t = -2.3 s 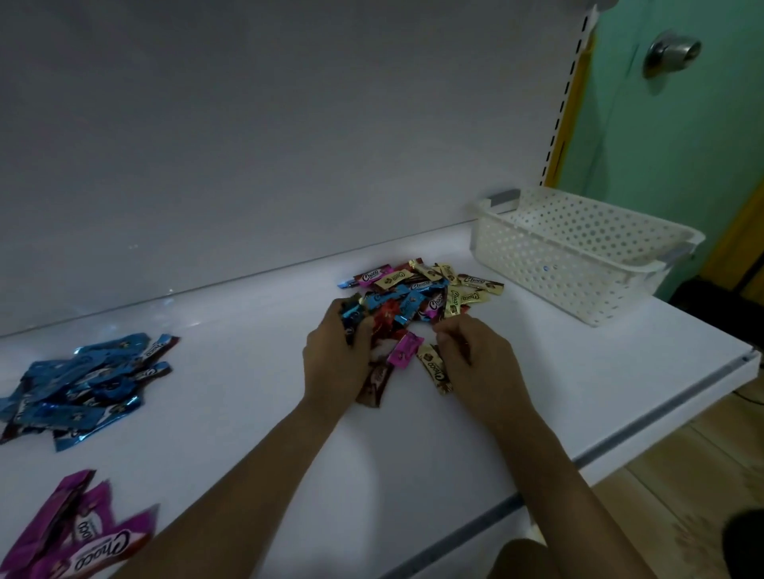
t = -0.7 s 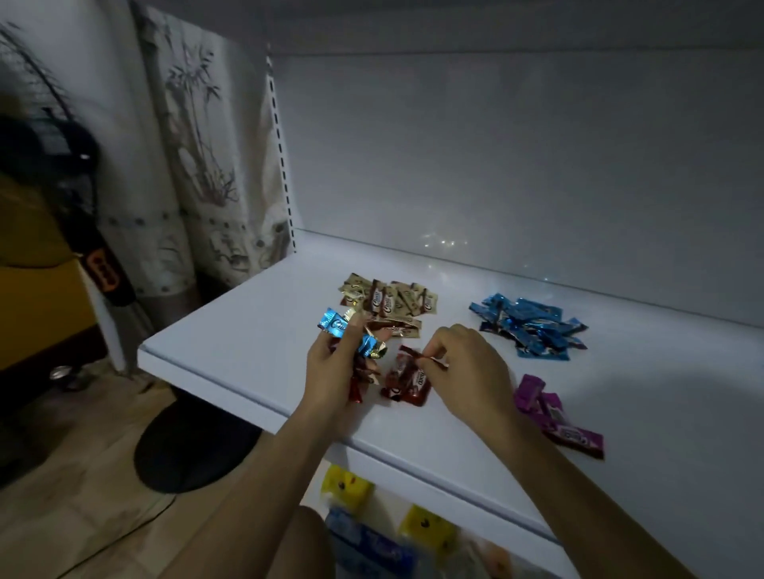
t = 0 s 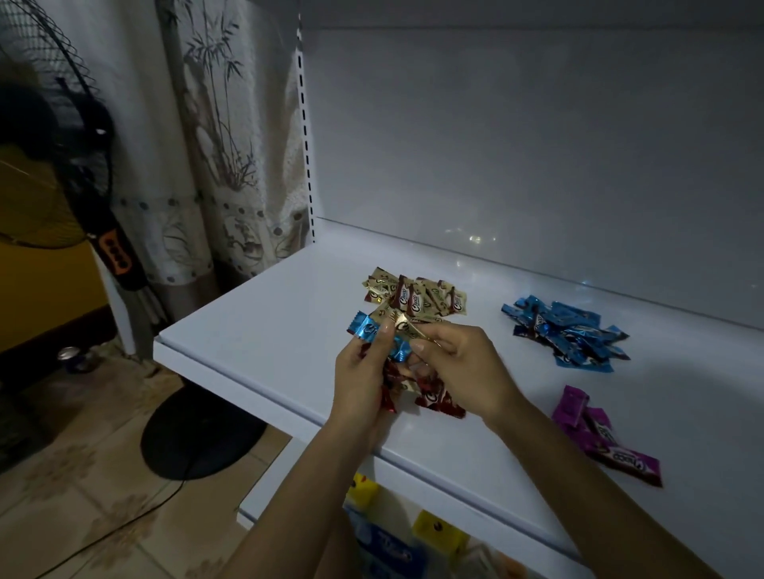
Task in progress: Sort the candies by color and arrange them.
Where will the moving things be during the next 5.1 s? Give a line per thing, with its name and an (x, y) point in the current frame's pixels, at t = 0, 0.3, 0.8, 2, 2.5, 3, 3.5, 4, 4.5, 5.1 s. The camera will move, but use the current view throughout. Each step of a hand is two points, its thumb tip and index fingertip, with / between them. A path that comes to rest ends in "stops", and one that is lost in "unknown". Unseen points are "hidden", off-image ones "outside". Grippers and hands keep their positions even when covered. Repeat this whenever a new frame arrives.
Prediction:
gold candy bar: (408, 325) (437, 295) (421, 292) (439, 296) hidden hidden hidden hidden hidden hidden
blue candy bar: (378, 337) (389, 337) (392, 327) (540, 309) hidden hidden hidden hidden hidden hidden
red candy bar: (389, 394) (389, 400) (392, 404) (397, 404) (385, 374) (399, 340) (472, 365) (478, 375) (485, 385) (485, 385)
gold candy bar: hidden hidden hidden hidden hidden hidden (409, 363) (425, 377) (441, 303) (453, 312)
magenta candy bar: hidden hidden hidden hidden hidden (370, 342) (386, 366) (394, 358) (392, 345) (537, 358)
left hand: (390, 324)/(408, 325) (394, 322)/(407, 335) (392, 333)/(413, 330) (408, 335)/(421, 322) (383, 323)/(396, 327) (391, 344)/(398, 319) (397, 330)/(407, 323) (416, 342)/(425, 328) (388, 336)/(391, 315) (467, 374)/(457, 346)
right hand: (415, 341)/(399, 334) (441, 301)/(445, 303) (419, 291)/(434, 295) (537, 300)/(543, 297) (375, 402)/(373, 354) (398, 333)/(401, 335) (468, 353)/(460, 355) (424, 373)/(433, 378) (443, 299)/(443, 298) (555, 361)/(545, 364)

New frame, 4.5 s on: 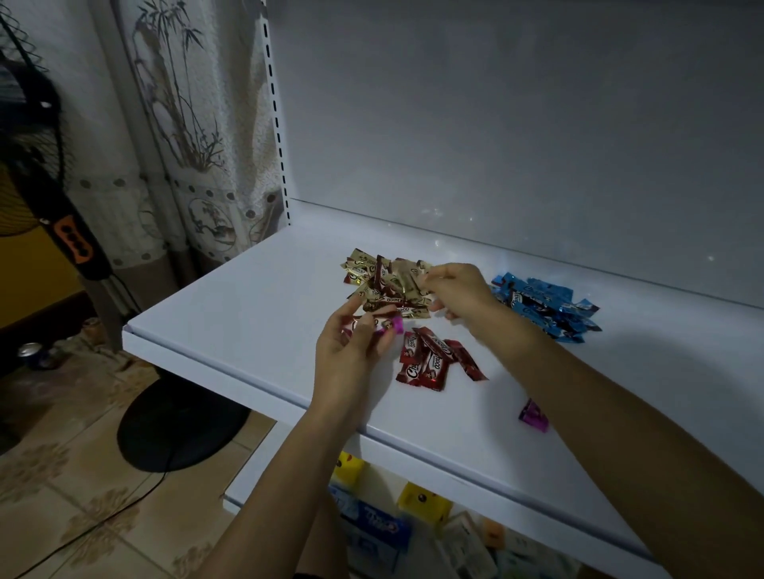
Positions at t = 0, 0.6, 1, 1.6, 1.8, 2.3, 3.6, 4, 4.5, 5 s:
magenta candy bar: (372, 325) (514, 331) (577, 403) stops
gold candy bar: hidden hidden hidden hidden hidden hidden outside (720, 385) (616, 336) (430, 272)
blue candy bar: hidden hidden hidden hidden hidden hidden outside (726, 309) (551, 264) (353, 287)
left hand: (369, 315)/(371, 294) (448, 349)/(438, 323) (613, 455)/(585, 370) outside outside outside outside (745, 307)/(756, 317) (556, 261)/(565, 276) (357, 285)/(367, 283)
right hand: (422, 278)/(422, 277) (531, 333)/(522, 337) (584, 399)/(604, 378) outside outside outside outside outside (648, 288)/(602, 294) (434, 252)/(438, 274)

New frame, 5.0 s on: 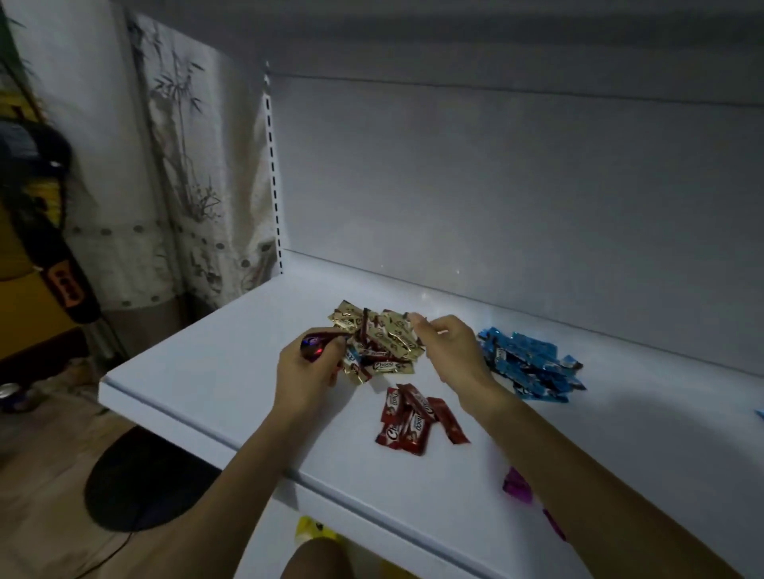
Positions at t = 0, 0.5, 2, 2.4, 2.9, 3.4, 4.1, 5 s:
gold candy bar: (412, 328) (372, 324) (397, 328) hidden hidden hidden hidden hidden
blue candy bar: (334, 344) (334, 343) (437, 337) (529, 347) (546, 353) hidden hidden hidden
blue candy bar: hidden hidden (355, 349) (408, 362) (490, 383) (508, 344) hidden hidden
red candy bar: hidden hidden (333, 342) (411, 341) (465, 367) (499, 377) (492, 381) (426, 432)
magenta candy bar: hidden hidden (330, 362) (385, 376) (469, 397) (466, 364) (455, 366) (391, 381)
left hand: (339, 341)/(349, 339) (338, 336)/(348, 333) (361, 350)/(357, 334) (428, 336)/(429, 334) (457, 347)/(479, 375) (486, 369)/(485, 364) (473, 370)/(479, 379) (405, 387)/(412, 375)
right hand: (415, 310)/(420, 330) (373, 313)/(372, 321) (452, 335)/(449, 340) (521, 354)/(541, 332) (471, 386)/(474, 385) (513, 355)/(510, 371) (492, 390)/(490, 387) (439, 386)/(451, 389)

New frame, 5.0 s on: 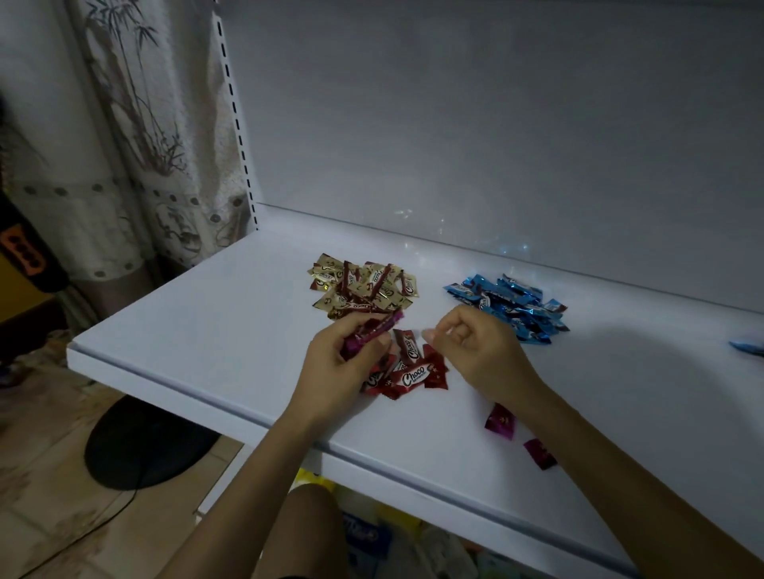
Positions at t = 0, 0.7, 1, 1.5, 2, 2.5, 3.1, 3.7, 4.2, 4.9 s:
magenta candy bar: (372, 331) (462, 323) (562, 419) (550, 409) (538, 400) stops
red candy bar: hidden (356, 320) (491, 363) (563, 411) (494, 363) (412, 346) (423, 361) hidden hidden hidden
left hand: (387, 335)/(393, 323) (359, 318)/(370, 290) (477, 356)/(488, 318) (562, 411)/(570, 395) (463, 377)/(444, 343) (427, 389)/(414, 336) (661, 429)/(645, 353) outside outside outside
right hand: (421, 333)/(434, 335) (467, 324)/(480, 336) (551, 421)/(554, 417) (589, 378)/(572, 372) (511, 327)/(506, 348) (412, 333)/(425, 339) (642, 385)/(644, 364) outside outside outside

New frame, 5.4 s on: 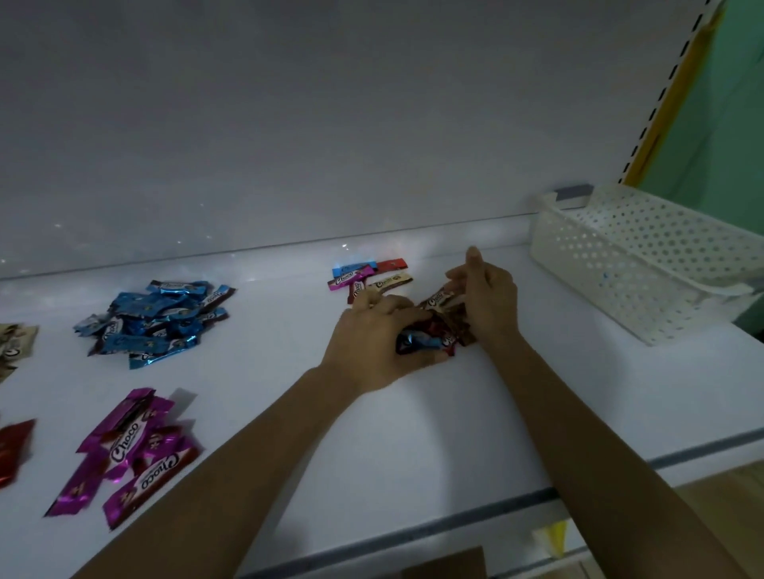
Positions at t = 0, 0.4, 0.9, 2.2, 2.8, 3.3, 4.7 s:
magenta candy bar: hidden (410, 306) (363, 261) (212, 398) (205, 400) stops
red candy bar: hidden hidden hidden (31, 478) (15, 509) outside outside
red candy bar: hidden hidden (335, 247) outside outside outside hidden
blue candy bar: (418, 341) (381, 280) (318, 255) outside outside outside outside
gold candy bar: hidden hidden hidden hidden (33, 464) outside hidden
blue candy bar: hidden hidden hidden (15, 444) (5, 440) outside outside
blue candy bar: hidden hidden hidden (29, 535) (48, 535) outside outside
left hand: (443, 355)/(429, 310) (391, 280)/(387, 284) (327, 252)/(341, 271) outside/(14, 410) outside/(25, 398) outside outside
right hand: (476, 248)/(447, 278) (478, 248)/(452, 278) (332, 253)/(322, 259) (171, 410)/(183, 372) outside outside outside

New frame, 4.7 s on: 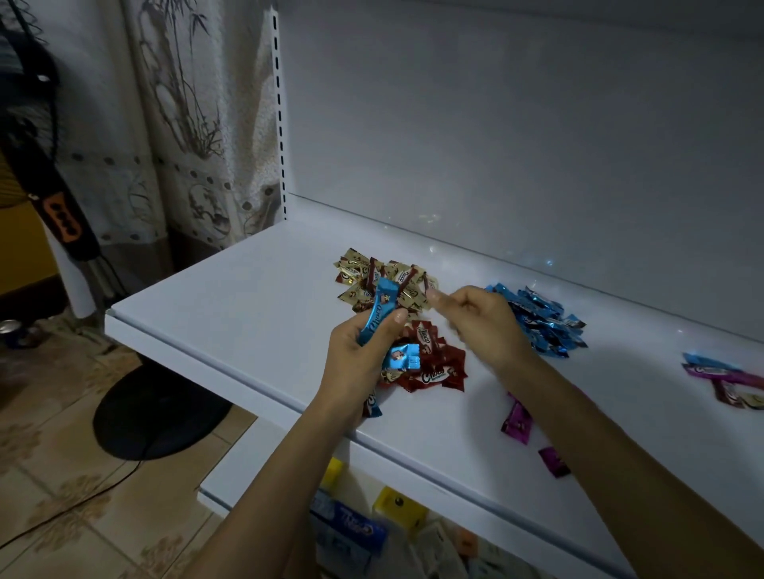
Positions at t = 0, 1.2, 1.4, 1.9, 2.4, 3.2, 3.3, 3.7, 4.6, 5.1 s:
blue candy bar: (378, 310) (544, 343) hidden hidden hidden hidden hidden hidden hidden hidden
gold candy bar: hidden (515, 326) (537, 319) (514, 304) (386, 271) (394, 282) stops
blue candy bar: (403, 357) (506, 297) (521, 291) (377, 290) (321, 309) (507, 289) (525, 296) hidden hidden hidden
blue candy bar: (371, 406) (505, 366) (525, 362) (401, 355) (327, 367) (336, 382) (337, 381) (332, 367) (459, 272) (506, 299)
gold candy bar: hidden hidden hidden hidden (325, 338) (341, 306) (342, 303) (332, 337) (320, 322) (331, 296)
left hand: (405, 312)/(412, 330) (500, 273)/(515, 294) (517, 275)/(542, 297) (370, 265)/(386, 288) (305, 276)/(327, 295) (361, 288)/(357, 321) (361, 289)/(360, 320) (323, 278)/(321, 311) (330, 302)/(332, 292) (345, 298)/(344, 275)
right hand: (425, 294)/(438, 317) (561, 279)/(562, 305) (536, 336)/(550, 320) (501, 318)/(526, 323) (398, 271)/(394, 271) (502, 282)/(497, 289) (547, 289)/(540, 299) (460, 289)/(462, 287) (456, 274)/(454, 256) (505, 305)/(513, 308)

